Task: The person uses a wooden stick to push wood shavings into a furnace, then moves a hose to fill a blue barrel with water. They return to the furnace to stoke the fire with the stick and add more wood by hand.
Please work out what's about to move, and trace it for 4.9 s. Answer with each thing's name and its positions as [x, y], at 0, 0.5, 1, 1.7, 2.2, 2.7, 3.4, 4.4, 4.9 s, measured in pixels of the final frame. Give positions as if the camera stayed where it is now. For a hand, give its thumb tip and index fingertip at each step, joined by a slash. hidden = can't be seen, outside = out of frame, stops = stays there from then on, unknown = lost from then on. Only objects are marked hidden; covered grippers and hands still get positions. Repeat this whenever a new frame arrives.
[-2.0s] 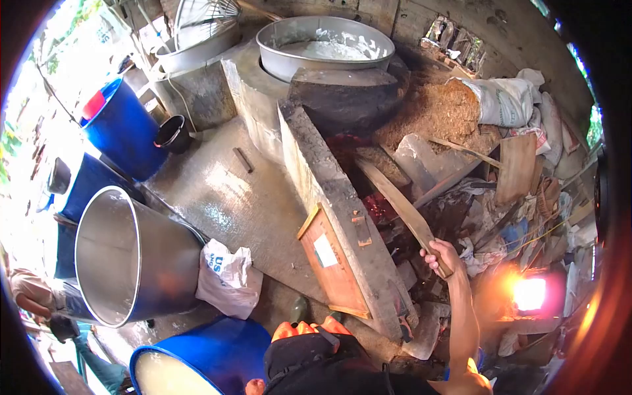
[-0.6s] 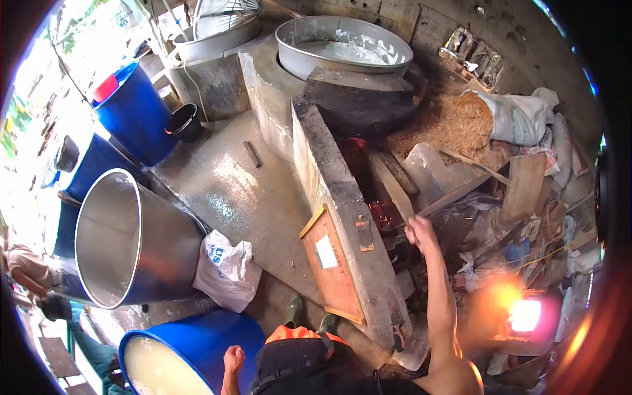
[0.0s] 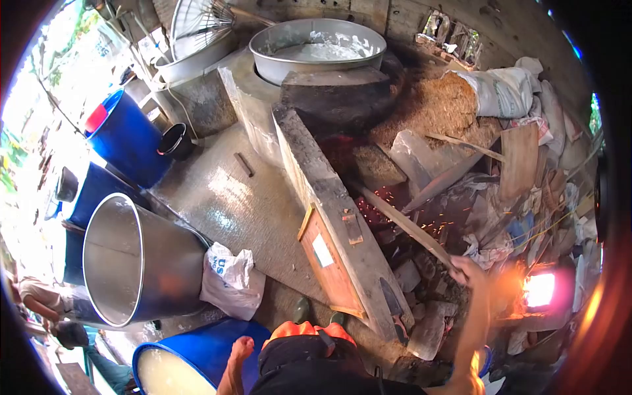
long flat wooden stick: [407, 225] [405, 220] [400, 207] [394, 213] [373, 198] [412, 233] [438, 183] [412, 105] [427, 95]
left hand: [251, 339]/[252, 341] [259, 357]/[258, 357] [249, 337]/[251, 336] [240, 324]/[242, 324] [244, 307]/[243, 306] [240, 318]/[241, 318] [229, 316]/[230, 315] [197, 241]/[199, 244] [182, 247]/[183, 251]
right hand: [456, 258]/[449, 259] [449, 251]/[441, 246] [432, 247]/[427, 242] [428, 256]/[422, 254] [396, 233]/[393, 233] [397, 323]/[401, 313] [428, 257]/[430, 257] [433, 136]/[436, 126] [414, 127]/[418, 125]

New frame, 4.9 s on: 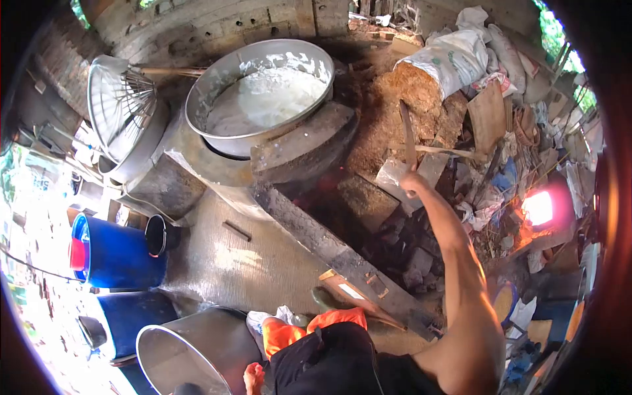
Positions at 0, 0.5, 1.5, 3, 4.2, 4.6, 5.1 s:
long flat wooden stick: [409, 138] [400, 174] [373, 225] [360, 230] [369, 211] [363, 215] [364, 228]
left hand: [258, 362]/[259, 362] [261, 356]/[260, 356] [228, 315]/[230, 314] [215, 318]/[216, 317] [235, 324]/[235, 324] [231, 329]/[233, 330] [239, 327]/[241, 328]
right hand: [406, 182]/[407, 173] [414, 197]/[411, 180] [390, 277]/[397, 251] [391, 278]/[396, 263] [381, 254]/[386, 240] [379, 259]/[380, 240] [397, 276]/[398, 258]

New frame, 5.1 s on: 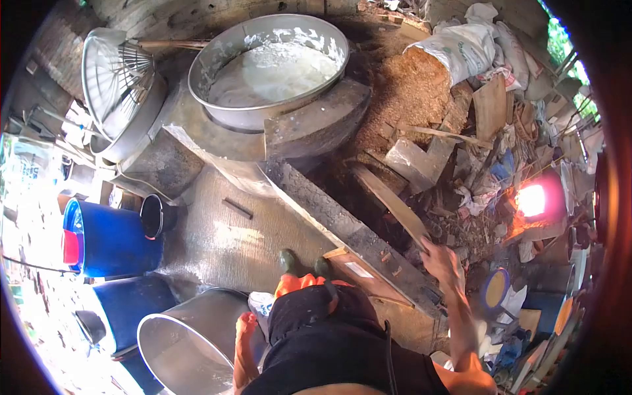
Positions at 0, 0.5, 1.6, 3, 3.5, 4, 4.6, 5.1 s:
long flat wooden stick: [393, 204] [393, 204] [400, 225] [352, 179] [375, 143] [385, 174] [373, 205] [405, 227]
left hand: [253, 311]/[254, 312] [251, 313]/[250, 313] [234, 309]/[234, 311] [200, 263]/[202, 263] [209, 252]/[210, 253] [229, 282]/[230, 285] [238, 257]/[239, 257] [220, 273]/[221, 272]
right hand: [425, 252]/[425, 234] [427, 251]/[427, 234] [441, 255]/[439, 241] [347, 228]/[356, 210] [369, 187]/[377, 177] [394, 229]/[398, 209] [403, 268]/[402, 245] [459, 277]/[452, 254]

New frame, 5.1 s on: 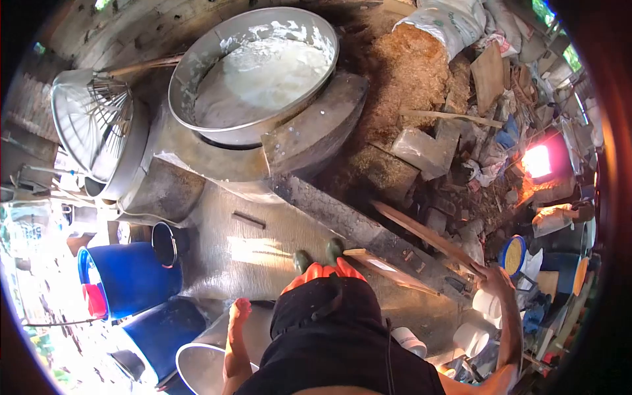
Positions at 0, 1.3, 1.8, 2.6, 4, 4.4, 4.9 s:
long flat wooden stick: [428, 235] [406, 215] [402, 222] [392, 181] [402, 208] [416, 143] [405, 118]
left hand: [248, 300]/[247, 298] [247, 307]/[249, 309] [248, 301]/[250, 305] [256, 309]/[257, 311] [232, 320]/[233, 325] [247, 316]/[250, 317] [252, 328]/[254, 329]
right hand: [483, 281]/[475, 258] [467, 258]/[459, 238] [437, 278]/[434, 266] [422, 220]/[421, 205] [435, 269]/[439, 256] [431, 198]/[429, 192] [397, 164]/[404, 151]

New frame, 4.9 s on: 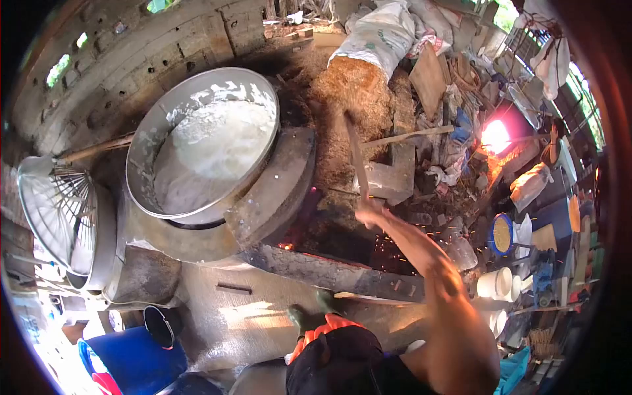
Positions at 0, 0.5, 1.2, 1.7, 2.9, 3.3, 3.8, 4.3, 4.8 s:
long flat wooden stick: [357, 160] [381, 121] [369, 140] [380, 207] [360, 226] [360, 263] [354, 219] [360, 251] [357, 234]
left hand: [268, 391]/[271, 391] [264, 385]/[265, 385] [262, 370]/[264, 371] [276, 366]/[275, 365] [252, 371]/[252, 369] [276, 373]/[277, 373] [264, 377]/[266, 377] [270, 367]/[270, 367] [265, 369]/[266, 368]
right hand: [361, 207]/[365, 191] [392, 167]/[395, 152] [383, 186]/[383, 170] [406, 258]/[405, 234] [376, 264]/[375, 249] [391, 318]/[388, 293] [355, 256]/[356, 255] [389, 304]/[388, 292] [381, 275]/[379, 263]

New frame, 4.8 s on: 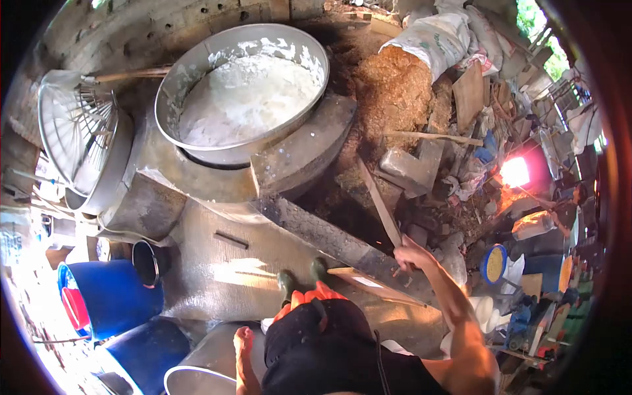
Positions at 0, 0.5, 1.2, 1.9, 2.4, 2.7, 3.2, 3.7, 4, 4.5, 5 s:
long flat wooden stick: [381, 205] [383, 177] [387, 200] [412, 246] [378, 213] [377, 219] [398, 224] [404, 215] [381, 208] [401, 208] [385, 202]
right hand: [395, 251]/[394, 239] [394, 224]/[397, 211] [401, 251]/[406, 230] [469, 289]/[461, 267] [413, 241]/[408, 226] [399, 247]/[395, 236] [433, 263]/[430, 245] [446, 262]/[444, 244] [416, 244]/[410, 228] [439, 251]/[437, 233] [421, 237]/[418, 222]

